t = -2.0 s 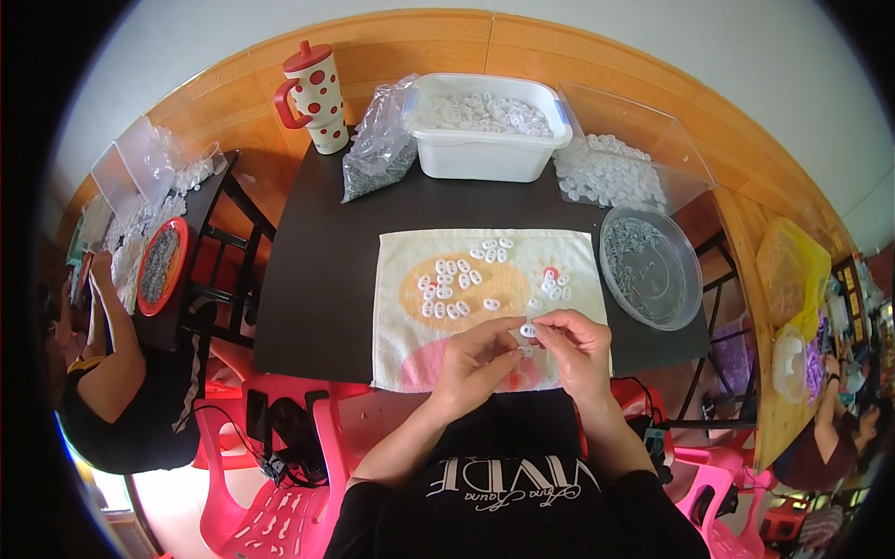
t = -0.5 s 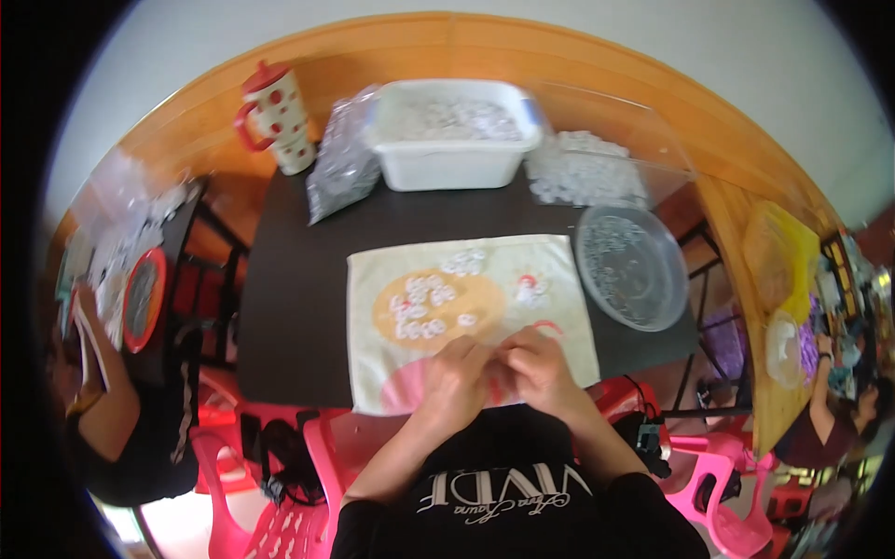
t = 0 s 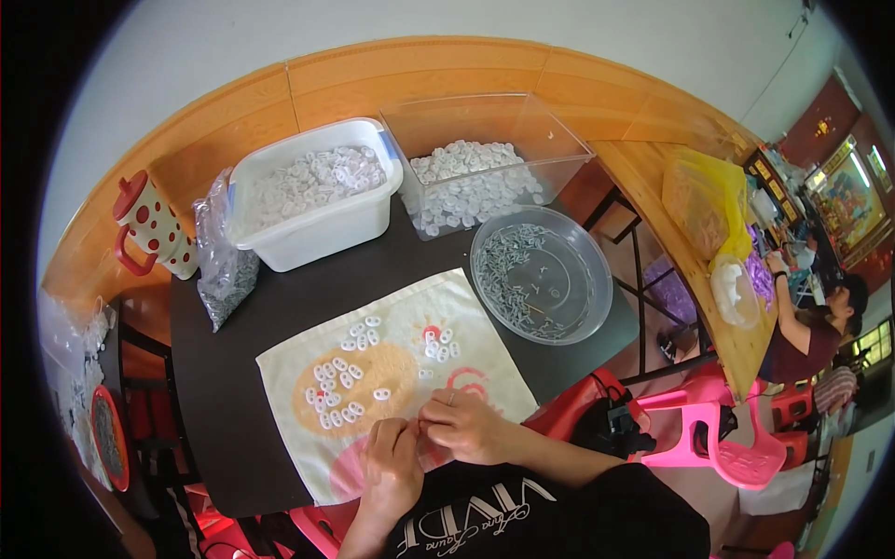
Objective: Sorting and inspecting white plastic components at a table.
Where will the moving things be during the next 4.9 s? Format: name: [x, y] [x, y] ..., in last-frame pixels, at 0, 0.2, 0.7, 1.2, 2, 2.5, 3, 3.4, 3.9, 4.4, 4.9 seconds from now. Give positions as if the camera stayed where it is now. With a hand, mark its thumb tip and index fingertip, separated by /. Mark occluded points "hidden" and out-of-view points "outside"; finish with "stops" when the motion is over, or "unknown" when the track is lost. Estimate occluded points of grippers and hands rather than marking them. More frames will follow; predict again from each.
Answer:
white oval plastic piece: [382, 394] [382, 394] [382, 394] [377, 390] [411, 417] hidden hidden hidden hidden [395, 401] [418, 403]
left hand: [414, 440]/[415, 432] [413, 442]/[412, 434] [416, 437]/[415, 421] [425, 439]/[428, 433] [409, 414]/[411, 407] [429, 410]/[427, 396] [325, 396]/[320, 386] [330, 392]/[323, 387] [324, 397]/[328, 392] [387, 401]/[387, 386] [416, 408]/[403, 383]
right hand: [440, 445]/[439, 436] [440, 446]/[440, 438] [466, 269]/[466, 268] [398, 383]/[389, 375] [546, 282]/[544, 276] [546, 285]/[538, 281] [491, 351]/[487, 352] [496, 351]/[491, 349] [458, 374]/[452, 367] [449, 365]/[441, 365] [425, 391]/[427, 391]

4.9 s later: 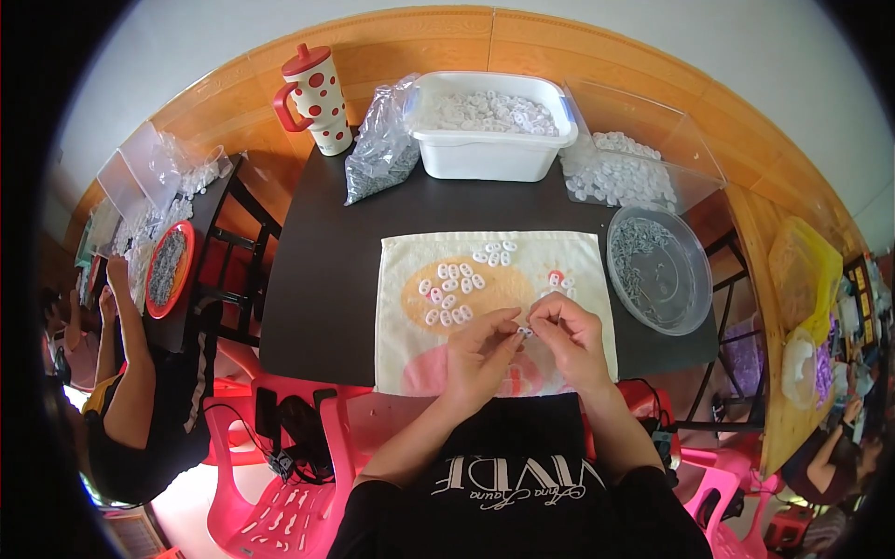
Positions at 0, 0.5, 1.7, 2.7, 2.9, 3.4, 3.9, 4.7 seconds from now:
white oval plastic piece: [524, 331] [522, 333] [521, 334] [505, 323] [509, 327] [507, 327] [509, 331] [525, 331]
left hand: [516, 339]/[516, 310] [515, 340]/[515, 312] [514, 341]/[513, 316] [497, 331]/[495, 305] [501, 335]/[501, 309] [499, 335]/[499, 309] [501, 337]/[502, 316] [519, 340]/[529, 321]
right hand: [534, 324]/[536, 325] [527, 327]/[527, 326] [529, 325]/[524, 314] [538, 353]/[531, 343] [541, 357]/[540, 353] [565, 342]/[560, 338] [544, 354]/[537, 349] [550, 345]/[546, 334]

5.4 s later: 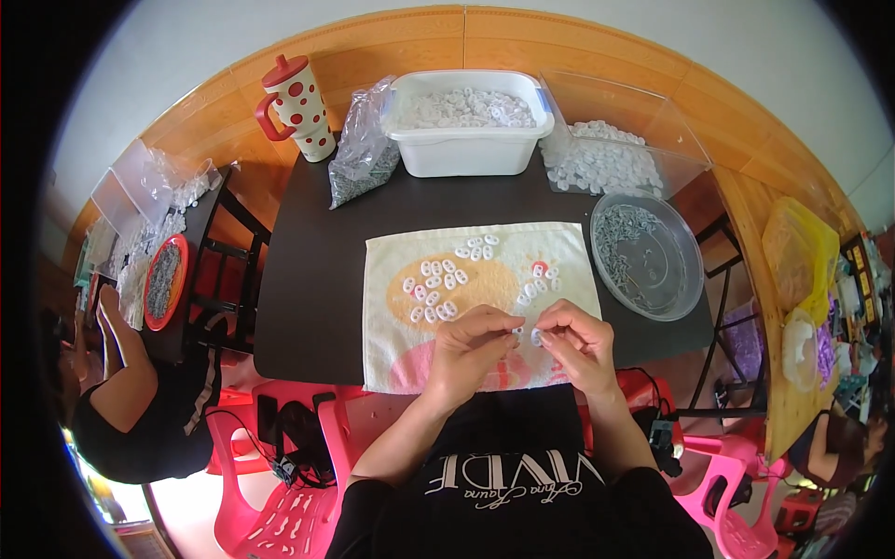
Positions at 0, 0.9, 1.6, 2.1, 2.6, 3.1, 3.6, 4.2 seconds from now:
left hand: [512, 341]/[521, 321] [518, 348]/[524, 328] [507, 343]/[524, 322] [504, 345]/[523, 320] [499, 357]/[526, 318] [491, 358]/[524, 318] [494, 362]/[531, 315] [494, 354]/[528, 316]
right hand: [543, 338]/[538, 330] [536, 338]/[531, 328] [536, 336]/[526, 332] [534, 339]/[521, 331] [528, 358]/[521, 351] [528, 369]/[522, 361] stops

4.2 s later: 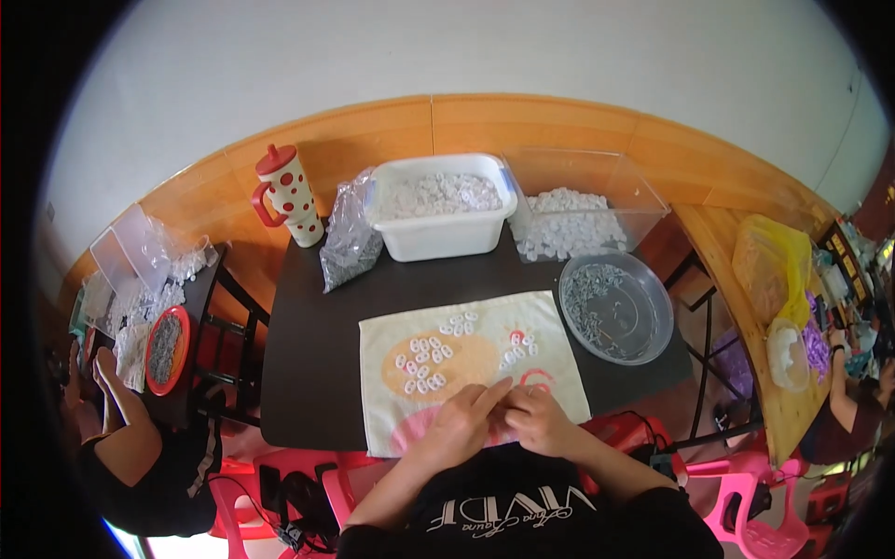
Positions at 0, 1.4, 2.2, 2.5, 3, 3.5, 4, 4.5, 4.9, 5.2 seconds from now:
bunch of white plastic pieces: [424, 363] [424, 363] [424, 363] [405, 364] [464, 368] stops
left hand: [482, 416]/[508, 379] [493, 408]/[496, 383] [413, 400]/[407, 387] [404, 390]/[399, 384] [401, 387]/[398, 385] [412, 388]/[409, 387] [407, 384]/[401, 369] [426, 385]/[421, 359] [437, 394]/[437, 371] [454, 398]/[452, 377]
right hand: [513, 429]/[513, 423] [504, 395]/[503, 392] [518, 302]/[511, 299] [435, 373]/[415, 365] [503, 349]/[487, 339] [480, 326]/[472, 314] [505, 325]/[487, 314] [546, 384]/[523, 357] [541, 346]/[526, 332] [509, 348]/[505, 340]

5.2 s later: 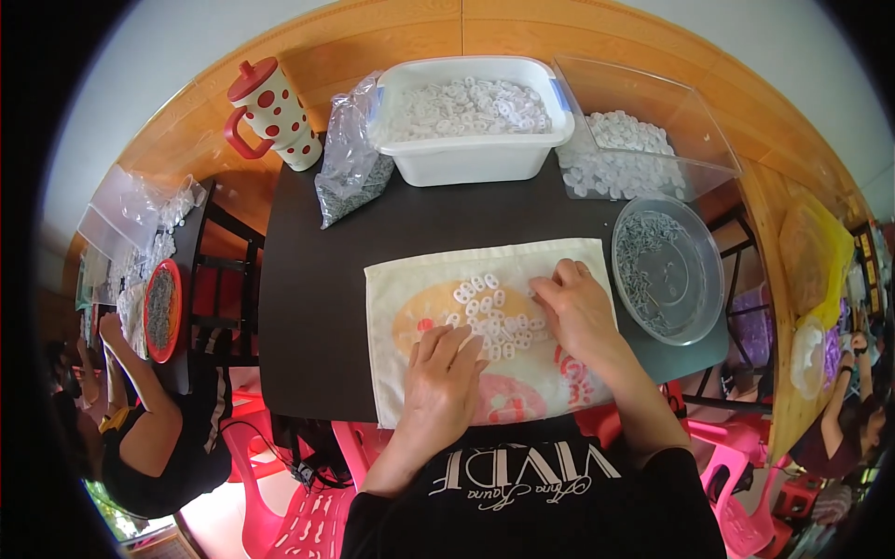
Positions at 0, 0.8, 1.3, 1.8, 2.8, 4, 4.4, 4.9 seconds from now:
white oval plastic piece: hidden [530, 362] [525, 362] [521, 361] [514, 367] [500, 359] stops
left hand: [477, 366]/[476, 343] [522, 362]/[527, 348] [523, 364]/[535, 353] [514, 368]/[522, 351] [507, 371]/[511, 350] [489, 365]/[492, 351] [489, 365]/[491, 352] [496, 368]/[499, 350]
right hand: [543, 301]/[540, 292] [550, 362]/[551, 355] [660, 278]/[665, 275] [668, 275]/[662, 266] [523, 361]/[525, 361] [549, 343]/[547, 335] [531, 358]/[532, 346] [537, 351]/[532, 348]

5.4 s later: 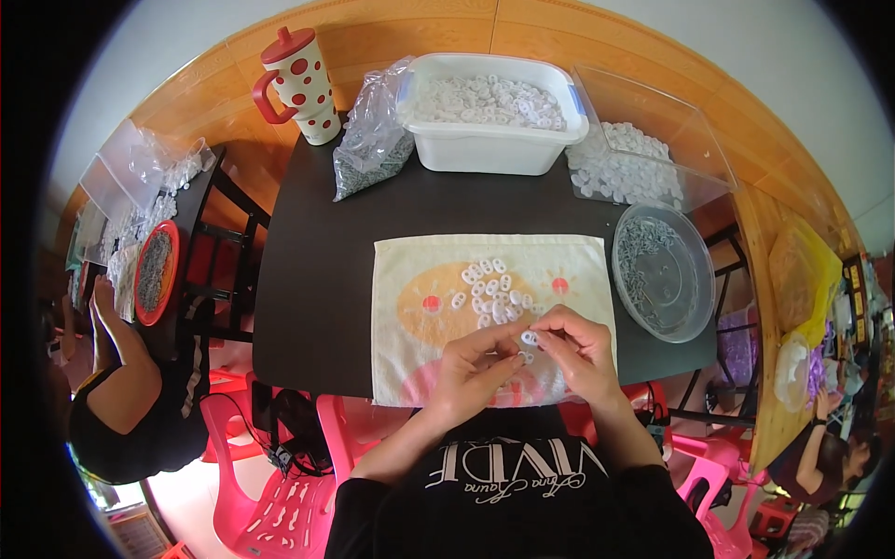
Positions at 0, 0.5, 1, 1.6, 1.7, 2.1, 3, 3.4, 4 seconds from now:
white oval plastic piece: [524, 356] [518, 358] [517, 352] hidden hidden hidden hidden [664, 164] hidden
white oval plastic piece: [530, 337] [527, 341] [520, 346] hidden hidden hidden hidden [664, 164] hidden
left hand: [518, 361]/[525, 323] [515, 364]/[522, 326] [511, 360]/[515, 333] [502, 350]/[512, 329] [502, 352]/[512, 331] [498, 356]/[508, 346] [494, 366]/[509, 354] [504, 364]/[514, 351] [507, 369]/[511, 356]
right hand: [539, 337]/[532, 332] [538, 339]/[531, 335] [534, 346]/[525, 339] [529, 348]/[524, 336] [525, 352]/[520, 341] [530, 366]/[520, 352] [526, 372]/[518, 355] [675, 187]/[672, 190] [543, 325]/[547, 315]

